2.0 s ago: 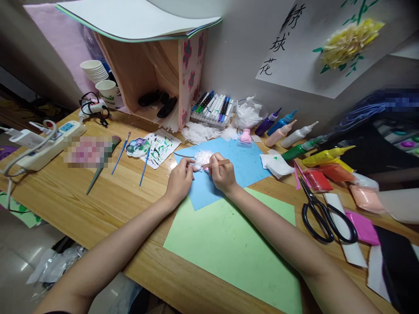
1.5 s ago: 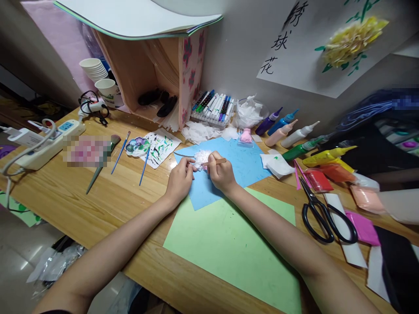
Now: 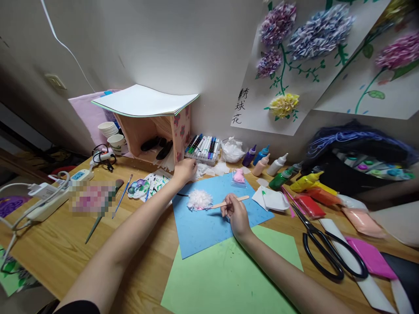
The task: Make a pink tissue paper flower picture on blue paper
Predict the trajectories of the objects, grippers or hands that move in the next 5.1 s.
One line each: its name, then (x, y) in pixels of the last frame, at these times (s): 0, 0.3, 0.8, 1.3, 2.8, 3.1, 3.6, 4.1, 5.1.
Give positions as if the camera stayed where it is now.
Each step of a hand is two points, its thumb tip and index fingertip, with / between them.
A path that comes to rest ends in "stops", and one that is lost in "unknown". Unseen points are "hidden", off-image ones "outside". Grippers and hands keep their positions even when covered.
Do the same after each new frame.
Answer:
wooden craft stick: (228, 202) (229, 203) (227, 206) (219, 211) (213, 214) (210, 209) (200, 187) (212, 202) (216, 203)
small white tissue piece: hidden (195, 163) (207, 215) (202, 228) (197, 210) (195, 209) hidden hidden hidden
left hand: (195, 166)/(196, 166) (194, 161)/(194, 163) (206, 210)/(206, 217) (201, 223)/(202, 227) (196, 205)/(195, 205) (192, 202)/(192, 204) (188, 203)/(187, 214) stops
right hand: (230, 194)/(228, 205) (230, 194)/(229, 205) (226, 199)/(223, 210) (215, 207)/(213, 218) (212, 211)/(207, 219) (207, 206)/(206, 216) (197, 185)/(200, 195) (208, 197)/(207, 207) (212, 196)/(211, 209)

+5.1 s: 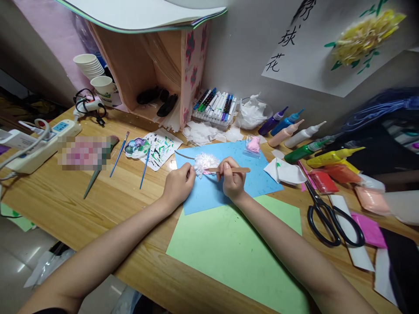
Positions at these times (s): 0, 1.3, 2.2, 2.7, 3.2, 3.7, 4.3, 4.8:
wooden craft stick: (228, 170) (224, 171) (221, 164) (219, 170) (220, 167) (220, 163) (246, 165) (246, 170)
left hand: (194, 169)/(192, 178) (201, 173)/(198, 172) (199, 169)/(197, 169) (199, 170)/(197, 170) (199, 170)/(197, 170) (199, 170)/(197, 171) (191, 145)/(191, 145) (200, 136)/(199, 138)
right hand: (225, 163)/(221, 176) (220, 166)/(217, 176) (219, 157)/(215, 167) (215, 165)/(213, 175) (217, 161)/(214, 171) (218, 156)/(215, 167) (246, 155)/(248, 166) (245, 160)/(246, 171)

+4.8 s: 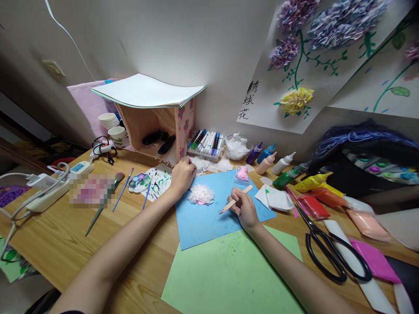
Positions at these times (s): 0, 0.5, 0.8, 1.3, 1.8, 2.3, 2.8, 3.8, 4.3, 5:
wooden craft stick: (236, 199) (236, 197) (233, 205) (215, 211) (215, 212) (205, 188) (213, 202) (202, 183) (237, 195) (239, 195)
small white tissue piece: hidden (210, 196) (204, 207) (200, 204) hidden hidden hidden hidden hidden hidden
left hand: (195, 169)/(195, 171) (207, 195)/(206, 198) (201, 207)/(201, 207) (198, 202)/(197, 202) (183, 195)/(188, 197) (183, 197)/(189, 196) (184, 197)/(189, 197) (184, 199)/(190, 198) (190, 177)/(189, 174) (198, 179)/(197, 182)
right hand: (235, 190)/(237, 200) (236, 189)/(236, 199) (232, 198)/(229, 209) (213, 212)/(210, 218) (211, 212)/(207, 215) (201, 184)/(202, 193) (212, 198)/(211, 206) (200, 179)/(201, 189) (236, 188)/(236, 198) (238, 188)/(237, 197)

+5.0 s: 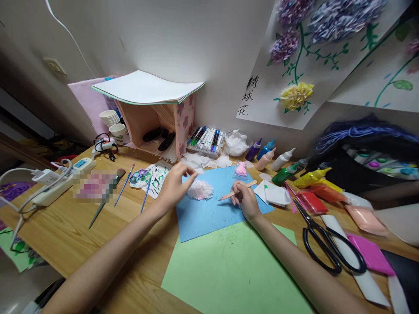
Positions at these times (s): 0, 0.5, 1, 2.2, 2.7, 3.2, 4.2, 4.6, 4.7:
wooden craft stick: (238, 190) (225, 204) (217, 199) (208, 182) (239, 189) (241, 195) (246, 215) (226, 214) (225, 213)
small white tissue piece: (198, 173) (203, 198) hidden hidden hidden hidden hidden hidden hidden
small white tissue piece: hidden hidden hidden hidden hidden hidden (213, 224) (208, 207) (207, 205)
left hand: (196, 175)/(196, 177) (200, 196)/(200, 197) (189, 188)/(190, 190) (186, 188)/(189, 190) (186, 186)/(188, 188) (201, 161)/(200, 163) (212, 217)/(209, 220) (206, 201)/(205, 202) (205, 200)/(204, 202)
right hand: (236, 184)/(236, 193) (221, 198)/(219, 208) (214, 196)/(212, 204) (202, 181)/(205, 192) (236, 181)/(238, 191) (240, 187)/(240, 198) (244, 207)/(237, 219) (224, 211)/(220, 220) (222, 211)/(218, 218)

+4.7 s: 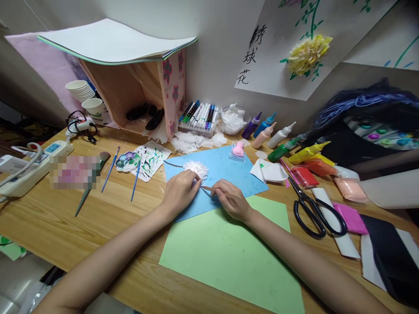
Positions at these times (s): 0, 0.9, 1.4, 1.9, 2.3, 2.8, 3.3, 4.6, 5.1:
wooden craft stick: (220, 192) (214, 182) (209, 161) (231, 158) (236, 167) stops
left hand: (200, 180)/(198, 183) (180, 165)/(183, 169) (180, 165)/(183, 169) (179, 165)/(182, 170) (186, 149)/(184, 145) (181, 140)/(181, 142) (195, 181)/(193, 187) (218, 136)/(218, 136) (219, 145)/(216, 146)
right hand: (218, 191)/(213, 198) (213, 182)/(208, 188) (203, 158)/(205, 170) (230, 151)/(231, 163) (236, 159)/(237, 169) (240, 158)/(240, 169) (238, 161)/(238, 170) (239, 157)/(235, 169) (240, 158)/(236, 169)

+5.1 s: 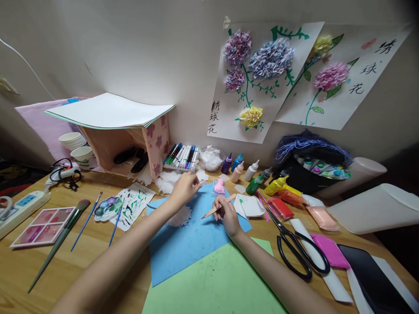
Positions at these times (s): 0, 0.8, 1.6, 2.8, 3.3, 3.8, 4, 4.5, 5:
wooden craft stick: (219, 206) (202, 231) (197, 230) (188, 200) (215, 207) (221, 214) stops
blue paper with tissue flower: (193, 229) (193, 229) (193, 229) (184, 223) (187, 227) (190, 234) stops
small white tissue piece: (202, 178) (183, 236) hidden hidden hidden hidden hidden hidden hidden
left hand: (200, 185)/(198, 186) (181, 235)/(182, 236) (167, 224)/(168, 233) (168, 226)/(169, 234) (169, 229)/(167, 240) (198, 182)/(197, 181) (202, 180)/(200, 179) (204, 176)/(203, 176) (203, 177)/(204, 177)
right hand: (219, 197)/(218, 209) (201, 226)/(199, 238) (196, 231)/(191, 236) (184, 194)/(187, 204) (213, 200)/(216, 208) (219, 205)/(221, 215) stops

